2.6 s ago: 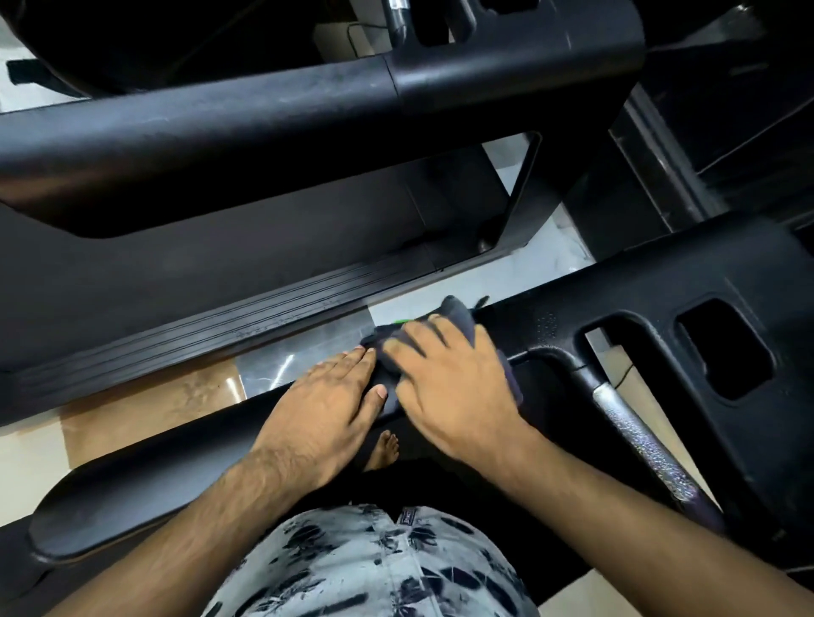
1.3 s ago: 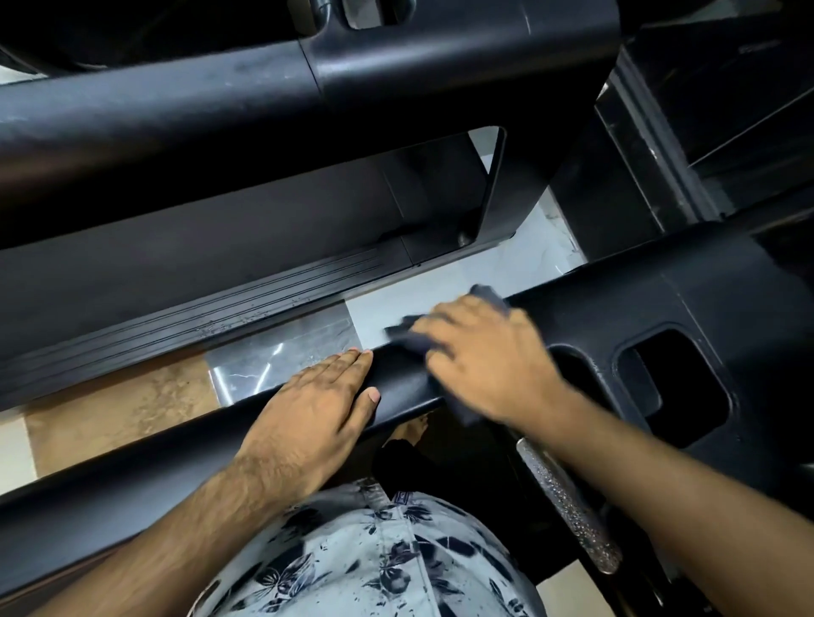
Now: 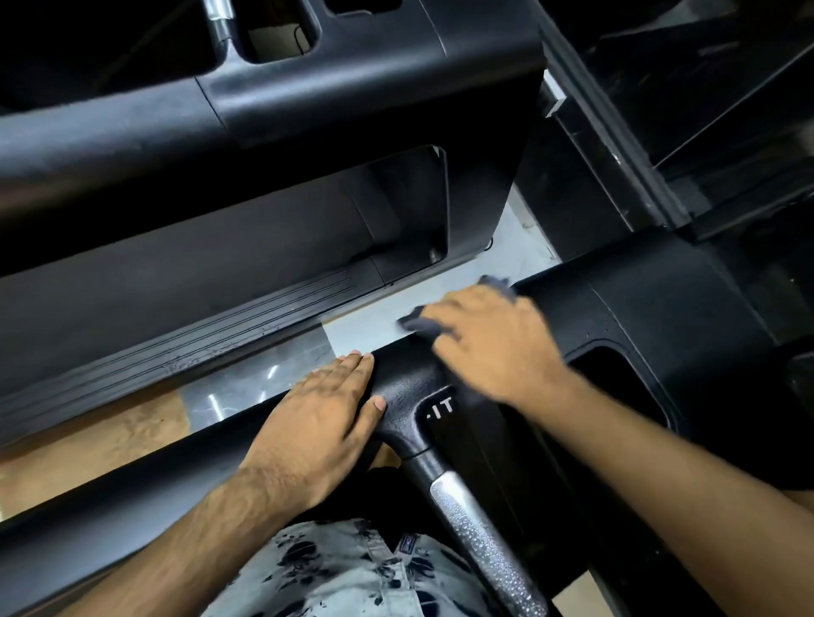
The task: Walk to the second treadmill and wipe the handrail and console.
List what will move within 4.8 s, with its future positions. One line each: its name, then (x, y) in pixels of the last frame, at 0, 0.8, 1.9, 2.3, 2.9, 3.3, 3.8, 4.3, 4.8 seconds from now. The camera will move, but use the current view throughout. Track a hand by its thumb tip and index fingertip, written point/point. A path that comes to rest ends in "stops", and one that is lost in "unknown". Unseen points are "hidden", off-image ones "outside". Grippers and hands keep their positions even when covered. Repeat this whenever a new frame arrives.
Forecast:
dark blue cleaning cloth with green patch: (464, 324) (552, 314) (654, 270) (695, 272) (746, 286) (663, 329) (720, 374) (732, 292) (711, 397)
left hand: (387, 395)/(373, 343) (450, 365)/(440, 313) (515, 340)/(500, 291) (543, 329)/(537, 281) (577, 319)/(579, 275) (578, 327)/(586, 281) (580, 338)/(590, 291) (596, 332)/(607, 286) (579, 351)/(597, 306)
right hand: (453, 320)/(445, 300) (503, 340)/(494, 310) (621, 275)/(618, 248) (641, 266)/(653, 244) (702, 269)/(729, 258) (633, 333)/(641, 300) (689, 364)/(704, 341) (696, 288)/(712, 259) (664, 411)/(694, 384)

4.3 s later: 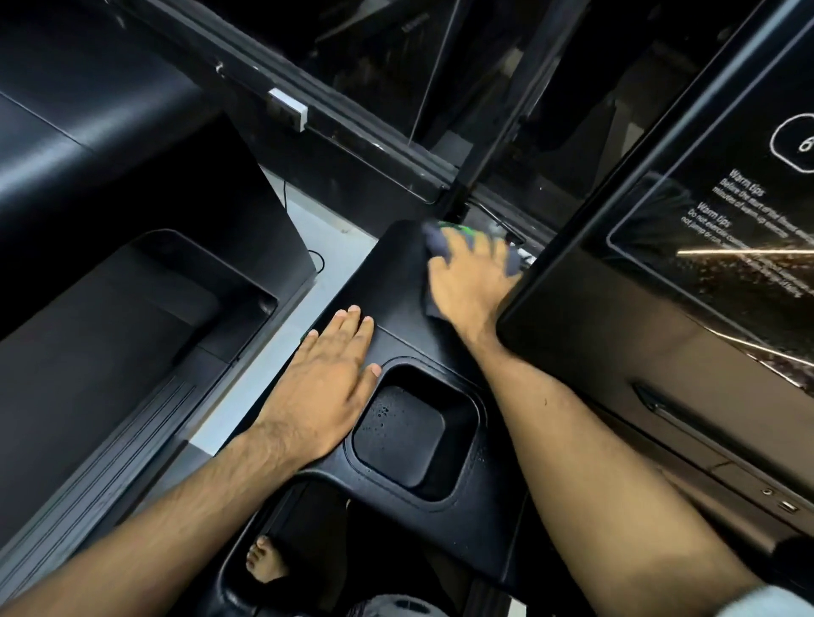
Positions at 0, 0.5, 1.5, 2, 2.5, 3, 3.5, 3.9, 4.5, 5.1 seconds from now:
dark blue cleaning cloth with green patch: (468, 258) (491, 363) (470, 500) (380, 472) (366, 451) (423, 490) (427, 386) (392, 411) (449, 404) (419, 389)
left hand: (376, 362)/(368, 310) (367, 393)/(366, 337) (319, 470)/(323, 406) (285, 503)/(291, 434) (276, 514)/(281, 442) (275, 508)/(284, 438) (303, 442)/(311, 384) (314, 432)/(323, 377) stops
right hand: (442, 269)/(442, 237) (463, 399)/(478, 355) (424, 509)/(463, 440) (330, 507)/(331, 427) (320, 489)/(325, 416) (426, 540)/(382, 451) (398, 422)/(438, 372) (387, 443)/(369, 434) (448, 450)/(440, 446) (428, 413)/(387, 416)

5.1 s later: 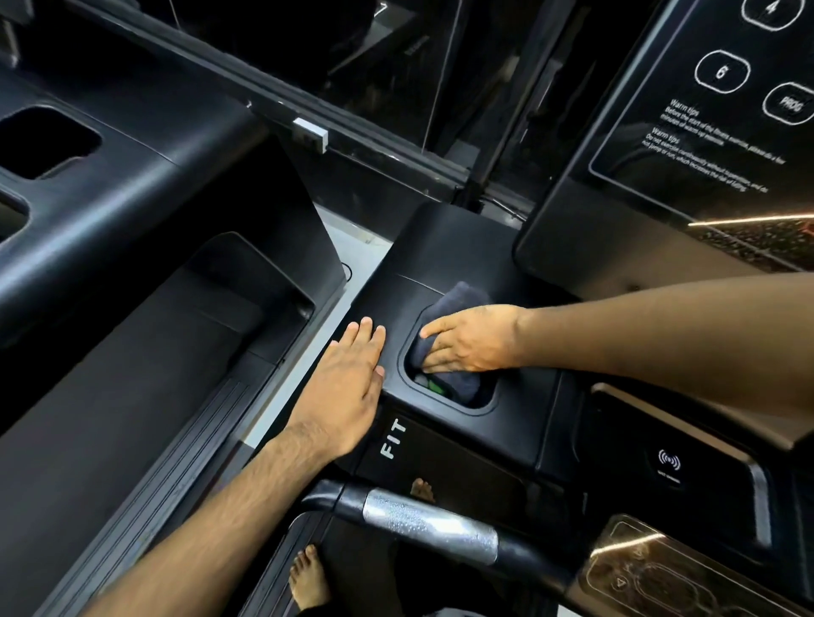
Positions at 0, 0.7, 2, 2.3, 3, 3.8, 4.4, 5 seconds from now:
dark blue cleaning cloth with green patch: (454, 333) (451, 379) hidden (474, 332) (453, 382) (416, 384) (437, 404) (474, 437)
left hand: (377, 362)/(379, 319) (373, 365)/(378, 322) (375, 364)/(382, 321) (372, 367)/(379, 323) (363, 380)/(370, 336) (313, 459)/(306, 407) (329, 472)/(312, 416) (330, 480)/(316, 425)
right hand: (464, 351)/(429, 360) (450, 380)/(427, 375) unknown

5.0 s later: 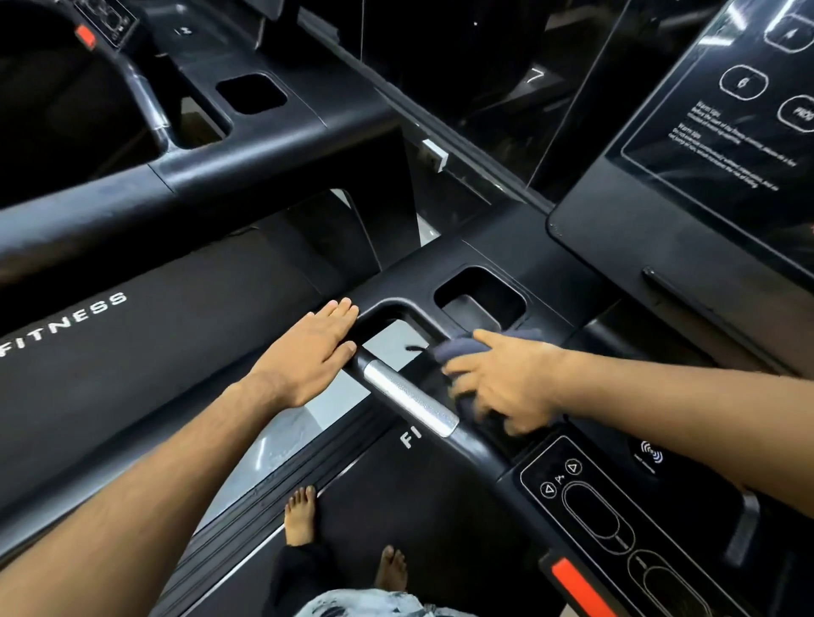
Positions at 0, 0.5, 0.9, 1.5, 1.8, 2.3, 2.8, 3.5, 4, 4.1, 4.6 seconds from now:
dark blue cleaning cloth with green patch: (471, 363) (476, 368) (450, 342) (412, 304) (408, 340) (403, 364) (420, 394) (425, 397) (459, 449) (426, 417) (435, 429)
left hand: (350, 338)/(354, 302) (349, 340)/(352, 303) (329, 337)/(334, 302) (322, 340)/(330, 306) (321, 343)/(330, 311) (307, 343)/(329, 310) (316, 352)/(343, 314) (308, 360)/(345, 313) stops
right hand: (500, 425)/(473, 418) (517, 433)/(473, 415) unknown

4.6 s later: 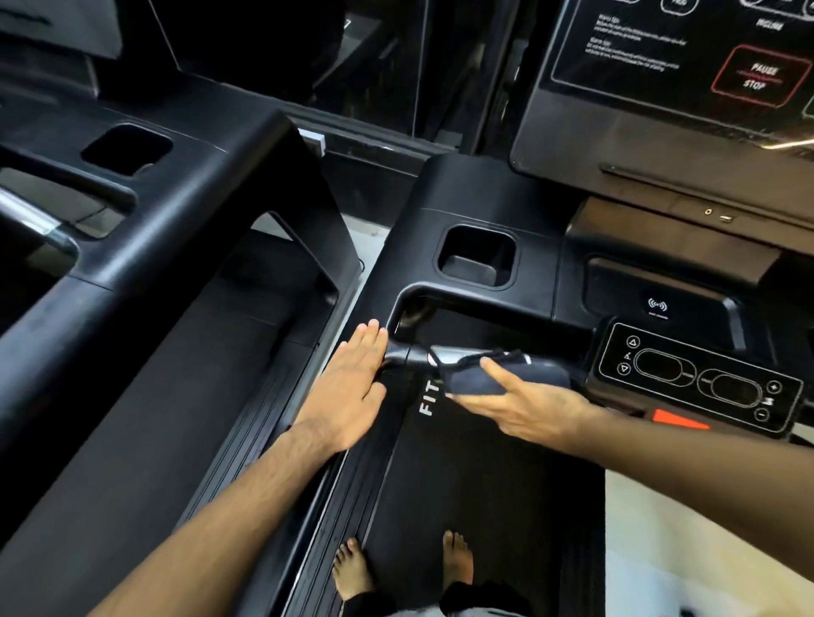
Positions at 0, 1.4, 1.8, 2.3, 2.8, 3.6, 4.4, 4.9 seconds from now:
dark blue cleaning cloth with green patch: (502, 375) (466, 351) (519, 371) (484, 386) (435, 386) (385, 412) (351, 454) (352, 460)
left hand: (370, 379)/(380, 323) (380, 377)/(383, 321) (380, 375)/(384, 321) (377, 378)/(384, 322) (368, 385)/(383, 328) (361, 395)/(368, 353) (346, 427)/(344, 389) (341, 440)/(339, 400)
right hand: (505, 402)/(469, 391) (494, 390)/(463, 341) (527, 423)/(521, 354) (517, 366)/(510, 378) (485, 366)/(485, 372) (360, 442)/(370, 388) (354, 429)/(374, 394) (348, 441)/(365, 406)

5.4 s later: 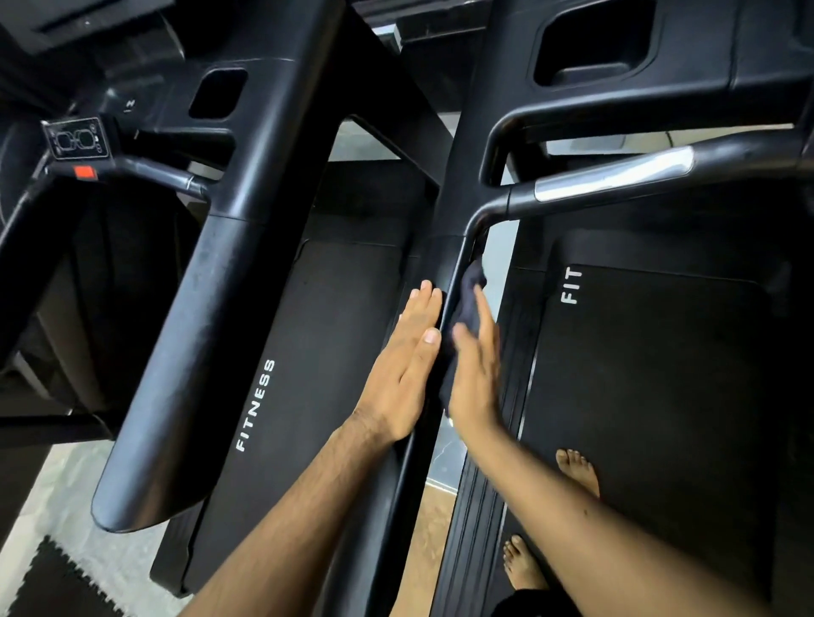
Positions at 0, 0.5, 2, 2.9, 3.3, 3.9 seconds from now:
dark blue cleaning cloth with green patch: (460, 331) (442, 395) (433, 494) (412, 567) outside hidden
left hand: (431, 332)/(430, 296) (420, 368)/(423, 325) (384, 501)/(392, 443) (364, 589)/(373, 516) (365, 615)/(371, 537) (381, 586)/(383, 511)
right hand: (457, 324)/(473, 286) (433, 394)/(455, 341) (411, 513)/(435, 456) (409, 556)/(427, 504) (388, 591)/(390, 560) unknown

